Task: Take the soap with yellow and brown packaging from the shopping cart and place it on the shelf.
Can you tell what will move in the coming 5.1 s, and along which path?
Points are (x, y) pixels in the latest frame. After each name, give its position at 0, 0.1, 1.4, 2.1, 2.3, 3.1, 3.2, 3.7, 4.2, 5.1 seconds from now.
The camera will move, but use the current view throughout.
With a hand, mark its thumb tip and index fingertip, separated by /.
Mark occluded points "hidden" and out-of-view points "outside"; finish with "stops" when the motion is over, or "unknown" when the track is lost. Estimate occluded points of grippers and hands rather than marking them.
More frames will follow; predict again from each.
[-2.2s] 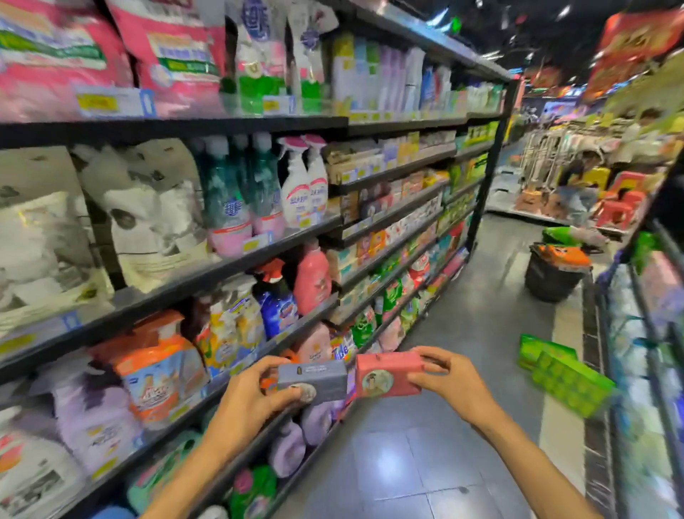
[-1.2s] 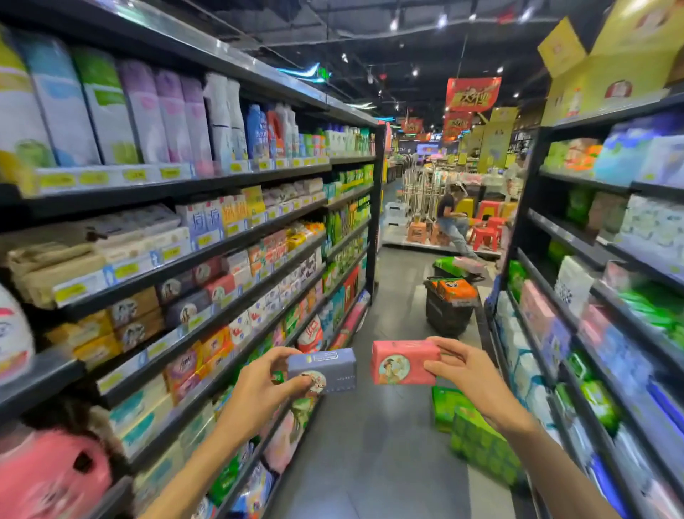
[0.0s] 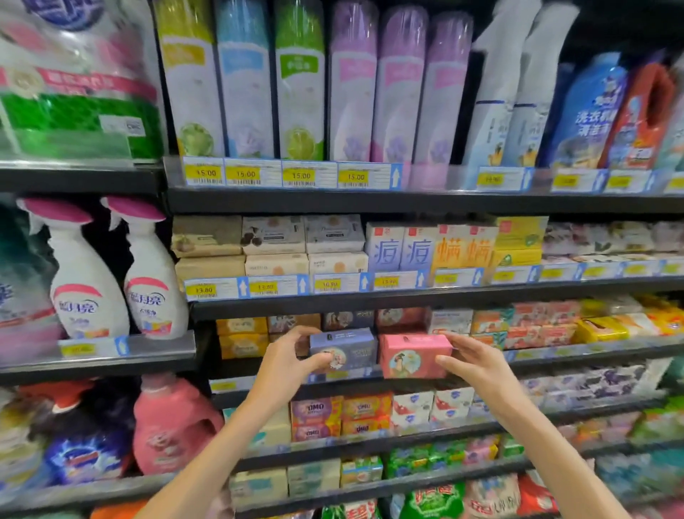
blue-gray soap box: (343, 350) (346, 343) (353, 326) (355, 326) (355, 326) hidden hidden hidden hidden hidden
pink soap box: (416, 356) (415, 350) (407, 325) (409, 323) (409, 323) hidden hidden hidden hidden hidden
left hand: (331, 355)/(322, 335) (336, 345)/(324, 327) (343, 327)/(323, 325) (336, 340)/(322, 323) (319, 367)/(310, 345) unknown
right hand: (439, 362)/(440, 340) (437, 356)/(438, 332) (424, 326)/(432, 308) (416, 334)/(425, 319) (374, 371)/(372, 356) outside unknown

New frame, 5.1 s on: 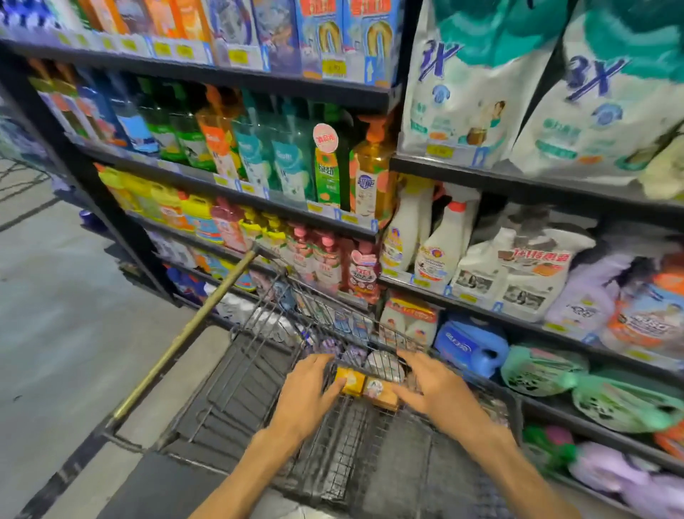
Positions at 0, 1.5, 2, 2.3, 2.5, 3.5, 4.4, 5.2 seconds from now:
yellow soap bar: (348, 382) (344, 382) (342, 383) (356, 374) (385, 367) hidden hidden outside
brown soap box: (382, 393) (379, 384) (379, 391) (409, 396) (455, 401) hidden hidden hidden
left hand: (345, 376)/(334, 351) (341, 382)/(334, 376) (335, 387)/(333, 379) (347, 377)/(345, 367) (369, 371)/(372, 357) outside unknown
right hand: (392, 384)/(400, 349) (386, 384)/(391, 393) (385, 397)/(389, 394) (417, 408)/(428, 399) (465, 419)/(478, 405) unknown

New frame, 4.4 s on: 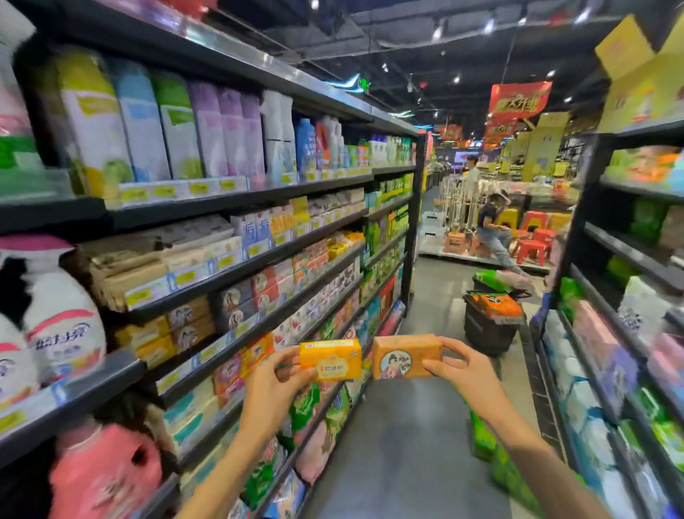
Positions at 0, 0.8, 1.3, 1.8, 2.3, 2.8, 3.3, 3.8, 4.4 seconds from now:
yellow soap bar: (330, 361) (212, 325) (186, 338) (179, 343) (167, 349) (164, 351) (162, 352) (163, 350) (181, 346)
brown soap box: (407, 357) (264, 295) (243, 306) (232, 312) (222, 317) (213, 318) (210, 325) (209, 321) (221, 324)
left hand: (314, 374)/(307, 352) (199, 339)/(183, 330) (169, 354)/(161, 346) (174, 359)/(161, 346) (196, 353)/(174, 345) (194, 358)/(174, 346) (195, 359)/(177, 346) (197, 355)/(177, 344) (172, 488)/(147, 482)
right hand: (427, 369)/(431, 345) (276, 296)/(272, 283) (252, 307)/(248, 293) (241, 311)/(236, 299) (232, 317)/(229, 304) (221, 318)/(222, 307) (224, 323)/(225, 315) (205, 350)/(197, 344) (172, 448)/(161, 456)

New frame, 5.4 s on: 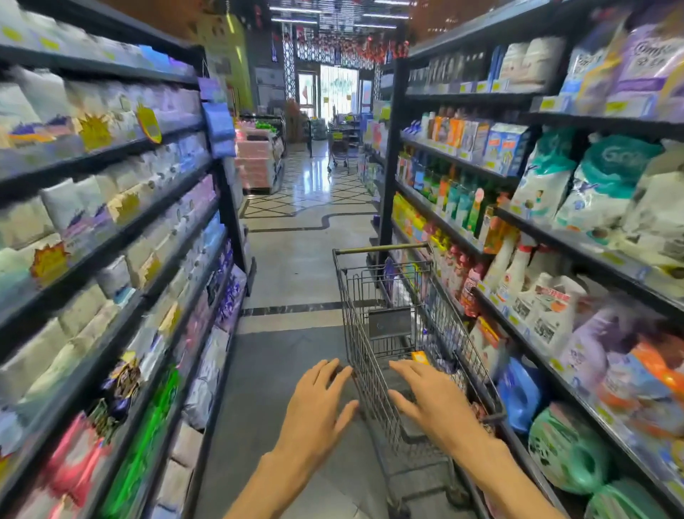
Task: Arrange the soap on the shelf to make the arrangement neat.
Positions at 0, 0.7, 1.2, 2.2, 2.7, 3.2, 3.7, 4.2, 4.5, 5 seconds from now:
yellow soap bar: (420, 357) (420, 357) (420, 357) (421, 358) (414, 354) (411, 347) (434, 326) (490, 317) (539, 391) outside
brown soap box: (432, 378) (432, 378) (432, 378) (432, 378) (432, 378) (429, 377) (449, 358) (490, 377) outside hidden
left hand: (355, 403)/(347, 375) (383, 269)/(381, 261) (418, 277)/(422, 275) (419, 361)/(417, 349) (409, 350)/(411, 346) (406, 345)/(409, 341) (424, 322)/(432, 320) (479, 313)/(497, 303) (525, 368)/(565, 376) outside
right hand: (390, 390)/(391, 361) (399, 272)/(406, 259) (431, 279)/(444, 281) (423, 357)/(430, 352) (434, 368)/(436, 383) (430, 372)/(434, 376) (446, 358)/(456, 359) (467, 372)/(489, 379) (496, 503)/outside unknown

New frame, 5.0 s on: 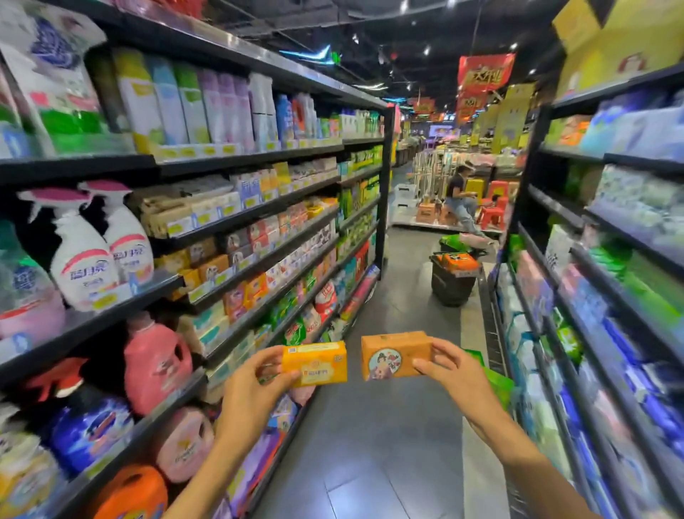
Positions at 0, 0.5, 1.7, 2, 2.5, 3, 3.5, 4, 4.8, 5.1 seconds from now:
yellow soap bar: (314, 364) (316, 269) (206, 254) (197, 257) (196, 256) (189, 259) (184, 261) stops
brown soap box: (397, 356) (363, 270) (251, 245) (238, 245) (227, 251) (222, 250) (218, 249) stops
left hand: (299, 380)/(290, 354) (307, 276)/(300, 262) (198, 259)/(189, 253) (192, 265)/(180, 258) (197, 270)/(182, 259) (206, 278)/(198, 262) (207, 279)/(197, 266) (208, 279)/(197, 266) (212, 277)/(198, 267) (222, 282)/(211, 273)
right hand: (413, 365)/(420, 343) (376, 275)/(378, 263) (260, 242)/(256, 236) (248, 242)/(246, 235) (236, 246)/(235, 241) (232, 245)/(234, 240) (226, 245)/(233, 238) (220, 269)/(211, 253) (223, 269)/(213, 254) (230, 274)/(222, 264)

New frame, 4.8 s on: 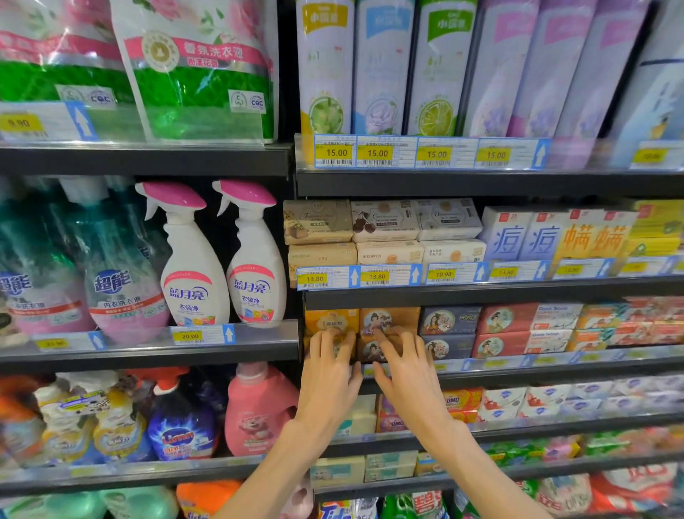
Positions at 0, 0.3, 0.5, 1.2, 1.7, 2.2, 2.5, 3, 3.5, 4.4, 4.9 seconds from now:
left hand: (355, 366)/(348, 337) (359, 385)/(359, 357) (358, 383)/(348, 354) (353, 377)/(340, 354) (358, 378)/(343, 351) (357, 375)/(350, 351) (324, 343)/(330, 321) (306, 333)/(308, 311) (331, 338)/(333, 321) (378, 369)/(380, 342) (372, 345)/(375, 325)
right hand: (378, 364)/(381, 330) (383, 380)/(384, 354) (384, 391)/(384, 366) (393, 392)/(390, 367) (390, 391)/(386, 367) (360, 365)/(354, 347) (367, 333)/(365, 317) (352, 322)/(357, 313) (376, 338)/(377, 316) (403, 360)/(394, 337) (426, 342)/(419, 323)

